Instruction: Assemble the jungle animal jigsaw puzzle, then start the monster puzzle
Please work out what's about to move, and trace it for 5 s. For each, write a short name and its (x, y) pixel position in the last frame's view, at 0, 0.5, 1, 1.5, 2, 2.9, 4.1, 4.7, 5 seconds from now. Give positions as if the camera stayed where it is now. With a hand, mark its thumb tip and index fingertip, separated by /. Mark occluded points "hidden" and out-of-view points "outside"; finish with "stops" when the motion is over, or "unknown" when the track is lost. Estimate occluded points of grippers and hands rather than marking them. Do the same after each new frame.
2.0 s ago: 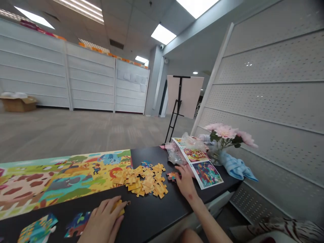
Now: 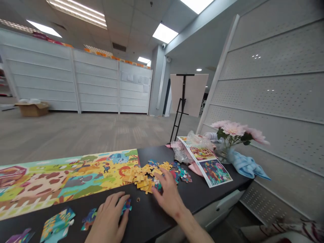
indigo patterned puzzle piece: hidden hidden hidden hidden hidden hidden hidden (157, 162) (146, 164)
left hand: (124, 208)/(129, 197) (122, 208)/(129, 197) (124, 205)/(129, 194) (133, 177)/(136, 166) (116, 169)/(121, 161) (135, 172)/(138, 162) (117, 173)/(121, 166) (122, 167)/(126, 164) (134, 169)/(135, 161)
right hand: (155, 186)/(155, 171) (160, 182)/(155, 180) (170, 170)/(166, 166) (167, 172)/(163, 170) (175, 157)/(174, 154) (158, 159)/(153, 157) (154, 161)/(149, 162) (160, 164)/(155, 164) (148, 164)/(145, 158)

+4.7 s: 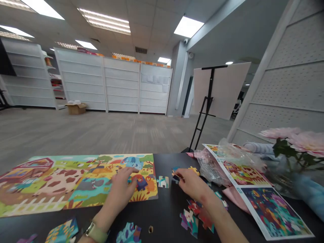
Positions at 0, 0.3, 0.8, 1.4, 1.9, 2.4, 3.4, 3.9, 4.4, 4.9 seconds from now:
pink and purple puzzle piece: hidden hidden hidden hidden hidden hidden hidden (175, 180) (159, 188) (137, 184)
indigo patterned puzzle piece: (176, 177) (162, 179) (136, 179) hidden hidden hidden hidden hidden hidden hidden
left hand: (134, 177)/(138, 174) (148, 183)/(149, 172) (134, 181)/(139, 172) (134, 187)/(145, 179) (145, 194)/(157, 180) (144, 196)/(155, 190) (140, 176)/(144, 172) (140, 183)/(143, 186) (154, 189)/(156, 179) (133, 177)/(131, 173)
right hand: (181, 182)/(174, 180) (166, 179)/(161, 169) (185, 181)/(183, 170) (179, 180)/(172, 168) (164, 177)/(161, 167) (176, 175)/(174, 173) (162, 181)/(158, 181) (177, 186)/(172, 173) (155, 181)/(156, 187) (186, 180)/(185, 173)

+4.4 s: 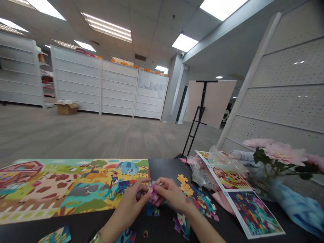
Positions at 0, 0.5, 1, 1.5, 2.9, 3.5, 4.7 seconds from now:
pink and purple puzzle piece: (154, 193) (131, 190) stops
purple, teal and white puzzle piece: (182, 225) (182, 225) (182, 225) (182, 225) (184, 241) (176, 227) (174, 236)
left hand: (150, 193)/(151, 183) (128, 181)/(126, 177) (129, 181)/(131, 178) (129, 181)/(133, 179) outside outside/(187, 236) (164, 195)/(160, 186)
right hand: (151, 185)/(151, 191) (179, 185)/(178, 178) (177, 169)/(175, 169) (174, 179)/(174, 176) (185, 208)/(180, 200) (187, 197)/(181, 196) (219, 230)/(211, 221)

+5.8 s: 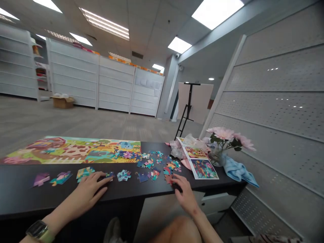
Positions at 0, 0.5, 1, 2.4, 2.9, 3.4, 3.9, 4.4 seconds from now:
light blue leaf-pattern puzzle piece: (124, 175) (124, 175) (124, 175) (124, 175) (140, 166) (126, 179) (123, 182) (119, 178)
red-brown puzzle piece: (170, 180) (146, 191) (119, 185) (112, 187) (108, 186) (105, 186) (103, 190) (102, 192)
left hand: (105, 187)/(113, 178) (109, 186)/(118, 169) (106, 182)/(115, 178) (105, 190)/(115, 171) (107, 190)/(114, 171) (102, 188)/(111, 170) (97, 193)/(109, 173) (93, 199)/(108, 175)
right hand: (179, 189)/(173, 179) (146, 192)/(143, 192) (121, 191)/(115, 185) (133, 175)/(132, 166) (142, 172)/(141, 165) (132, 185)/(128, 174) (123, 191)/(125, 182) (121, 184)/(117, 176)

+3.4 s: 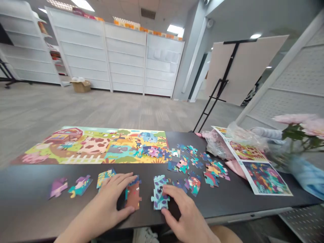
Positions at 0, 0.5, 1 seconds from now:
navy and brown puzzle piece: (134, 182) (132, 187) (131, 190)
light blue leaf-pattern puzzle piece: (160, 199) (156, 200) (150, 195)
red-brown puzzle piece: (133, 198) (131, 204) (130, 209)
left hand: (130, 204)/(137, 178) (125, 212)/(136, 183) (121, 223)/(136, 187)
right hand: (170, 206)/(163, 190) (158, 212)/(160, 201) (154, 203)/(148, 189)

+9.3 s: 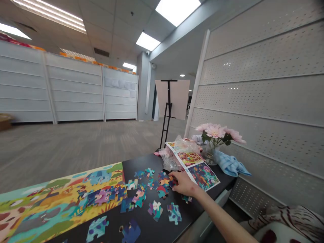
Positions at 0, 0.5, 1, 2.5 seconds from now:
orange striped puzzle piece: (164, 181) (164, 181) (152, 190) outside
right hand: (175, 189)/(168, 176) (177, 190)/(172, 177) (161, 196)/(152, 185) outside

